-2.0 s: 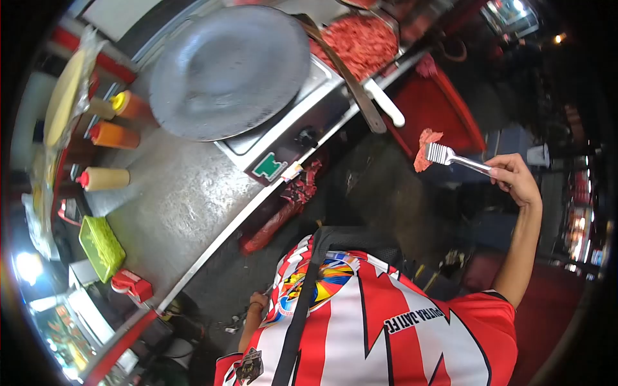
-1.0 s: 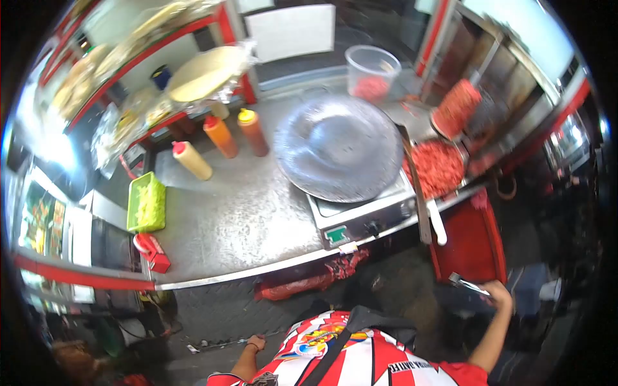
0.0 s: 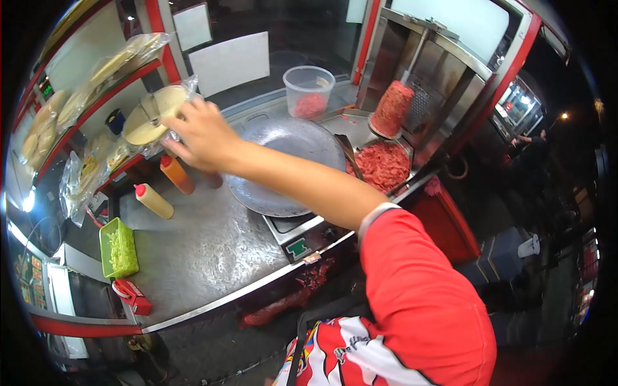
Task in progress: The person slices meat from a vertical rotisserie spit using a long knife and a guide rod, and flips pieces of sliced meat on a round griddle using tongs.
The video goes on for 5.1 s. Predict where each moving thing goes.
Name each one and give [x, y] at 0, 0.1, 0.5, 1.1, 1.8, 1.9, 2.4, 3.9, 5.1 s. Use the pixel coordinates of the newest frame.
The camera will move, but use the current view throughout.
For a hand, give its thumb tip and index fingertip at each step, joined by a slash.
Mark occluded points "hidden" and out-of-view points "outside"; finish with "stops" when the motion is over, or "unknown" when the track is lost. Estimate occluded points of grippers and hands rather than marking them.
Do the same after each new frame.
long white-handled knife: [380, 198] [380, 198] [380, 198] [412, 204] [436, 190] [426, 169] [397, 103] [393, 130] [393, 114]
long dark spatula: [351, 159] [351, 159] [351, 159] [381, 158] [414, 138] [412, 139] [394, 138] stops
left hand: [271, 363]/[274, 366] [269, 359]/[274, 363] [387, 228]/[373, 221] [382, 215]/[378, 216] [401, 182]/[398, 185] [400, 183]/[397, 185] [393, 182]/[386, 185] [404, 169]/[393, 176] [398, 179]/[394, 182]
right hand: [172, 144]/[172, 124] [264, 167]/[259, 144] [409, 210]/[409, 215] [439, 219]/[432, 221] [485, 216]/[476, 221] [477, 207]/[467, 209] [420, 163]/[419, 157] [419, 176]/[419, 169] [435, 161]/[434, 152]

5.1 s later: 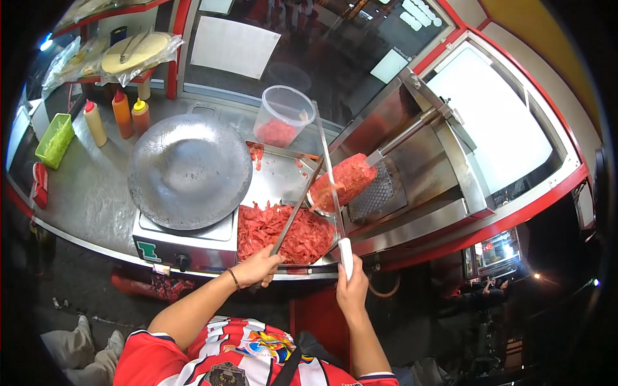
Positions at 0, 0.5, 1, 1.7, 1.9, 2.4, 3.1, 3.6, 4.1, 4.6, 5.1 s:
long white-handled knife: [333, 188] [353, 212] [356, 152] [331, 199] [329, 178] [325, 222] [348, 203] [338, 192] [328, 184] [324, 218] [350, 236]
long dark spatula: [295, 212] [277, 219] [294, 224] [304, 216] [306, 213] [305, 216] [296, 214] [303, 219] [307, 216] [305, 208] [291, 213]
left hand: [284, 258]/[279, 259] [263, 260]/[255, 262] [283, 281]/[273, 277] [298, 268]/[286, 264] [302, 266]/[289, 263] [305, 242]/[302, 250] [286, 254]/[279, 265] [305, 267]/[289, 269] [314, 256]/[300, 260] [299, 232]/[301, 246] [283, 247]/[276, 257]
right hand: [343, 267]/[351, 257] [410, 263]/[413, 241] [340, 231]/[347, 223] [322, 263]/[327, 257] [323, 256]/[329, 251] [328, 285]/[333, 280] [338, 289]/[341, 283] [320, 260]/[324, 255] [322, 260]/[328, 255] [332, 289]/[339, 286] [361, 317]/[363, 309]

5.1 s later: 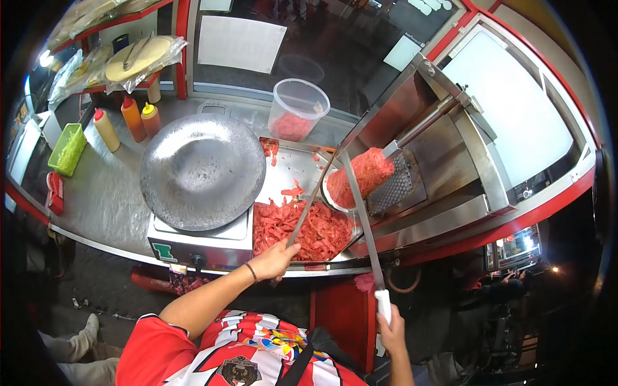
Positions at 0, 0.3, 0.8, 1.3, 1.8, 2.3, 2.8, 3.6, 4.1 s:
long white-handled knife: [368, 232] [361, 157] [345, 171] [348, 232] [360, 253] [378, 216] [365, 183] [344, 205] [342, 214]
long dark spatula: [306, 210] [306, 221] [311, 216] [314, 213] [313, 213] [306, 217] [314, 211] [317, 205] [318, 205]
left hand: [299, 245]/[292, 255] [300, 282]/[288, 282] [314, 268]/[301, 269] [319, 248]/[311, 252] [317, 247]/[308, 248] [300, 270]/[291, 269] [314, 280]/[301, 273] [324, 257]/[307, 256] [326, 243]/[314, 245]
right hand: [377, 315]/[381, 307] [348, 240]/[354, 233] [339, 250]/[344, 248] [359, 309]/[365, 304] [383, 327]/[389, 322] [381, 304]/[383, 299] [336, 259]/[340, 257] [339, 273]/[344, 268] [350, 292]/[357, 289]

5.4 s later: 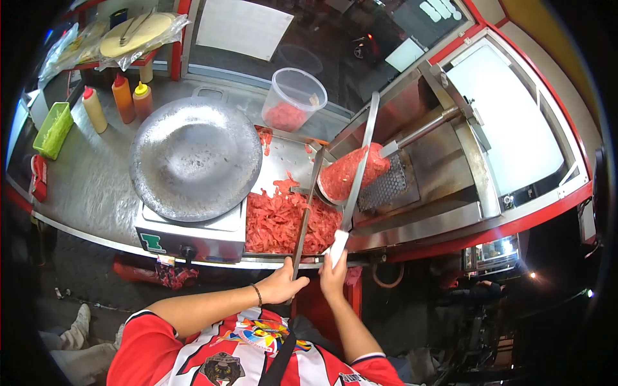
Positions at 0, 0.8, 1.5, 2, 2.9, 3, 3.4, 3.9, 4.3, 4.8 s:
long white-handled knife: [359, 176] [335, 183] [349, 252] [360, 223] [340, 193] [341, 171] [334, 183] [358, 219] [371, 135] [335, 192]
left hand: [307, 279]/[292, 271] [316, 259]/[301, 254] [311, 250]/[301, 246] [294, 277]/[285, 269] [308, 271]/[296, 256] [312, 268]/[298, 256] [318, 253]/[306, 248] [309, 265]/[299, 258] [307, 288]/[296, 276] [315, 267]/[301, 257]
right hand: [329, 248]/[332, 248] [330, 263]/[335, 259] [366, 322]/[372, 318] [366, 309]/[367, 308] [324, 262]/[329, 257] [327, 251]/[331, 250] [330, 260]/[336, 259] [365, 303]/[368, 301] [340, 215]/[344, 215] [324, 259]/[329, 256]

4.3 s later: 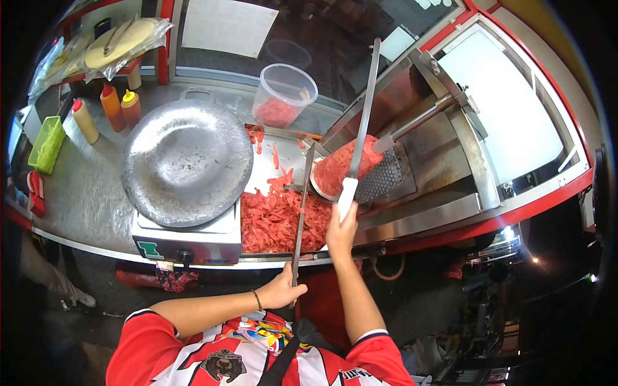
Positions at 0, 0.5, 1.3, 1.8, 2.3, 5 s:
long white-handled knife: [363, 127] [330, 188] [349, 239] [357, 138] [337, 169] [360, 165]
long dark spatula: [302, 212] [306, 200] [302, 204] [302, 216] [304, 208] [302, 228]
left hand: [305, 286]/[295, 274] [313, 265]/[298, 255] [304, 257]/[296, 252] [307, 291]/[296, 280] [311, 275]/[296, 261] [300, 273]/[292, 265]
right hand: [335, 211]/[340, 210] [321, 256]/[327, 252] [378, 313]/[381, 311] [339, 219]/[343, 219] [323, 248]/[328, 246] [357, 286]/[357, 266]

